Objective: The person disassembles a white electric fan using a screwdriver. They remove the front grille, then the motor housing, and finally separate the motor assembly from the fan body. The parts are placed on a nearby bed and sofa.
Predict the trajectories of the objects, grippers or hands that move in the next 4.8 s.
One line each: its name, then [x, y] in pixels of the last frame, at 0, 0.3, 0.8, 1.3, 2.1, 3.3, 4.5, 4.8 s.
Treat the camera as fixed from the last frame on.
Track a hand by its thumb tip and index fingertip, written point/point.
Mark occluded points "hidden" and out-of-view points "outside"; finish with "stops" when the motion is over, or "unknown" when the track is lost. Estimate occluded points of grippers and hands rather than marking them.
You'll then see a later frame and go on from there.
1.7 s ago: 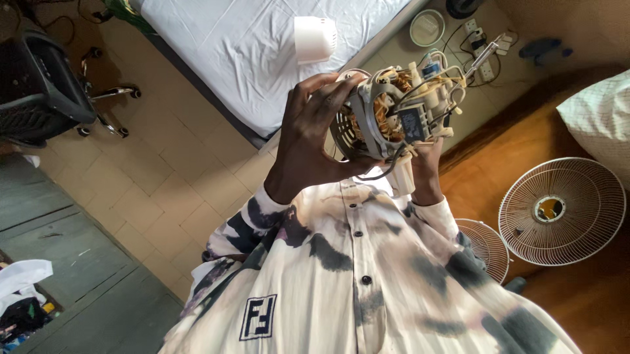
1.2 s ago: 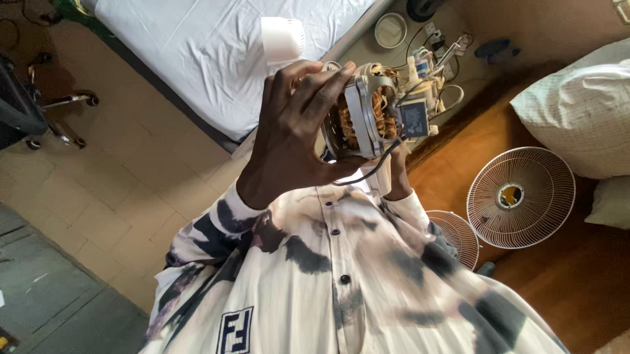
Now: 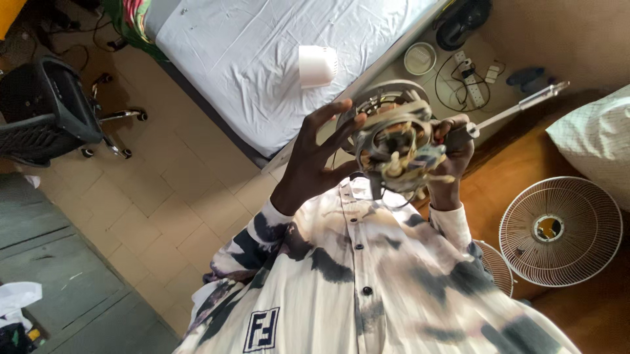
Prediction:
metal fan motor assembly: [394, 140] [387, 145] [367, 126] [364, 134] [350, 134] [347, 117] [315, 138] [296, 140]
black-handled screwdriver: [497, 119] [499, 124] [466, 107] [454, 117] [415, 171] [460, 142] [369, 103] [377, 107]
left hand: [366, 167]/[362, 118] [353, 157]/[352, 120] [342, 147]/[333, 97] [334, 148]/[325, 93] [336, 140]/[325, 85] [341, 174]/[295, 72] [280, 144]/[298, 113] [254, 136]/[284, 123]
right hand: [429, 141]/[445, 130] [425, 130]/[444, 131] [412, 120]/[426, 123] [410, 119]/[425, 124] [382, 131]/[407, 138] [388, 141]/[415, 139] [344, 141]/[347, 124] [349, 122]/[353, 115]

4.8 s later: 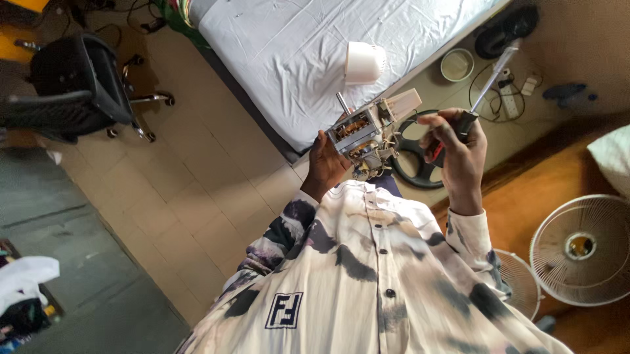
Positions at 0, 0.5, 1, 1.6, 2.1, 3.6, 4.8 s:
metal fan motor assembly: [361, 136] [320, 146] [316, 167] [312, 191] [281, 182] [234, 164] [271, 164]
black-handled screwdriver: [474, 108] [389, 139] [375, 160] [368, 187] [338, 179] [309, 189] [355, 181]
left hand: [320, 129]/[347, 118] [283, 139]/[312, 134] [279, 159]/[307, 153] [277, 183]/[305, 177] [243, 177]/[279, 149] [205, 131]/[288, 136] [237, 133]/[302, 140]
right hand: [438, 121]/[441, 114] [385, 143]/[375, 138] [349, 174]/[358, 169] [342, 197]/[349, 194] [315, 193]/[322, 187] [256, 191]/[288, 169] [311, 184]/[333, 173]

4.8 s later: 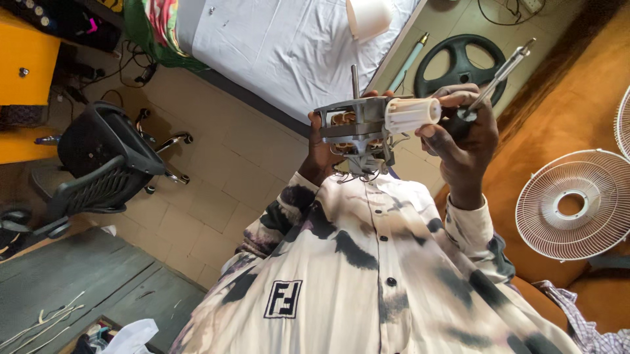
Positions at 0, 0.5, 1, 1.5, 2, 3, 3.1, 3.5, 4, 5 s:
metal fan motor assembly: [361, 130] [368, 122] [366, 109] [369, 107] [386, 96] [423, 101] [423, 99] [409, 106] [404, 110] [407, 124]
black-handled screwdriver: [480, 100] [482, 94] [444, 110] [449, 100] [442, 102] [460, 128] [460, 128] [436, 143] [512, 119] [532, 128]
left hand: [311, 114]/[374, 97] [319, 106]/[356, 104] [316, 98]/[358, 91] [325, 97]/[361, 88] [342, 94]/[357, 85] [395, 78]/[394, 67] [395, 78]/[394, 65] [377, 71]/[376, 76] [366, 75]/[369, 81] [371, 80]/[372, 99]
right hand: [426, 126]/[444, 105] [438, 113]/[453, 98] [403, 131]/[419, 117] [414, 122]/[428, 108] [419, 118]/[425, 102] [438, 146]/[433, 143] [437, 147]/[433, 142] [430, 148]/[420, 144] [459, 137]/[473, 130] [448, 151]/[475, 146]

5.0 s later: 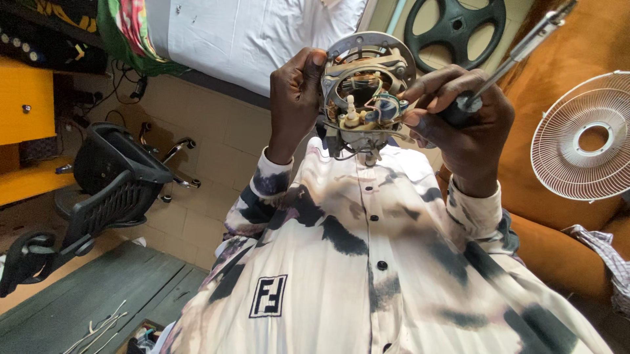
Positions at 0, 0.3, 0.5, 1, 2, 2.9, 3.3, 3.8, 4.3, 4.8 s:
metal fan motor assembly: [366, 94] [366, 93] [367, 95] [368, 89] [360, 84] [352, 77] [361, 76] [370, 75] [374, 79] [372, 86]
black-handled screwdriver: [497, 74] [509, 73] [502, 69] [505, 76] [450, 90] [435, 63] [456, 44] [482, 30] [462, 57] [453, 77]
left hand: [320, 54]/[330, 73] [317, 52]/[325, 72] [313, 54]/[325, 71] [304, 60]/[314, 59] [308, 58]/[314, 55] [303, 60]/[306, 56] [309, 65]/[312, 59] [314, 63]/[316, 58] [318, 66]/[320, 60] [321, 68]/[323, 62]
right hand: [411, 116]/[438, 105] [424, 109]/[442, 94] [429, 109]/[444, 93] [440, 109]/[447, 90] [417, 113]/[421, 96] [397, 86]/[413, 74] [414, 72]/[431, 62] [441, 61]/[447, 49] [431, 89]/[428, 63] [427, 119]/[420, 79]

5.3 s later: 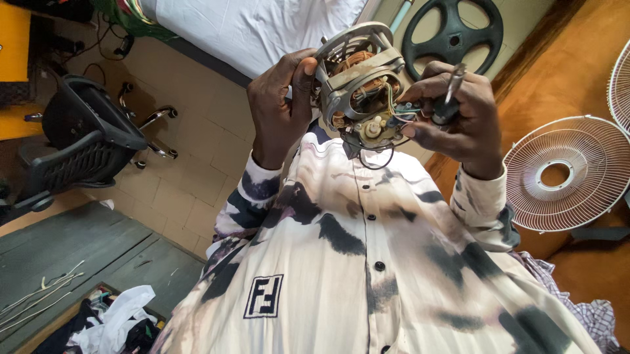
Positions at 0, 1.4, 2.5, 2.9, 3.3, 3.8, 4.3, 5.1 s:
metal fan motor assembly: [362, 85] [361, 91] [362, 96] [357, 89] [357, 95] [357, 95] [353, 94] [338, 90]
black-handled screwdriver: [450, 96] [422, 113] [428, 108] [425, 102] [426, 104] [429, 95] [427, 99] [427, 110]
left hand: [310, 59]/[316, 52] [310, 62]/[315, 56] [319, 61]/[324, 56] [308, 59]/[312, 56] [308, 58]/[314, 54] [309, 57]/[314, 56] [303, 57]/[312, 54] [279, 64]/[293, 51]
right hand: [407, 130]/[405, 96] [384, 135]/[399, 102] [387, 144]/[403, 105] [395, 139]/[394, 102] [394, 134]/[393, 108] [395, 125]/[394, 102] [390, 134]/[392, 106] [383, 136]/[387, 116]

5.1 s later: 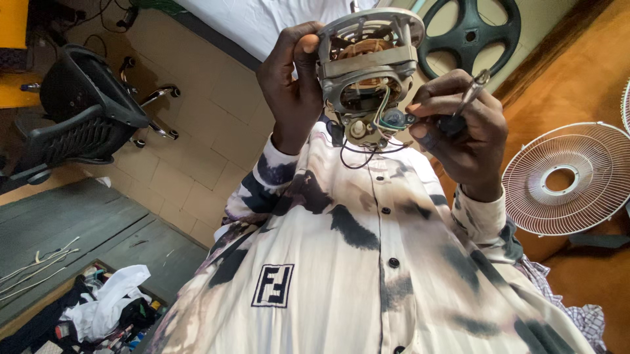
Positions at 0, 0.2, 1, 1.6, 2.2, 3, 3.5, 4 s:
black-handled screwdriver: [463, 104] [460, 102] [438, 97] [439, 91] [441, 95] [442, 95] [450, 90] [449, 94]
left hand: [309, 43]/[323, 30] [313, 42]/[326, 34] [321, 39]/[331, 33] stops
right hand: [411, 128]/[418, 107] [411, 126]/[414, 106] [413, 124]/[409, 106] [390, 133]/[412, 96] [407, 132]/[412, 98] [401, 126]/[417, 100] [409, 123]/[421, 97] [410, 117]/[421, 99]

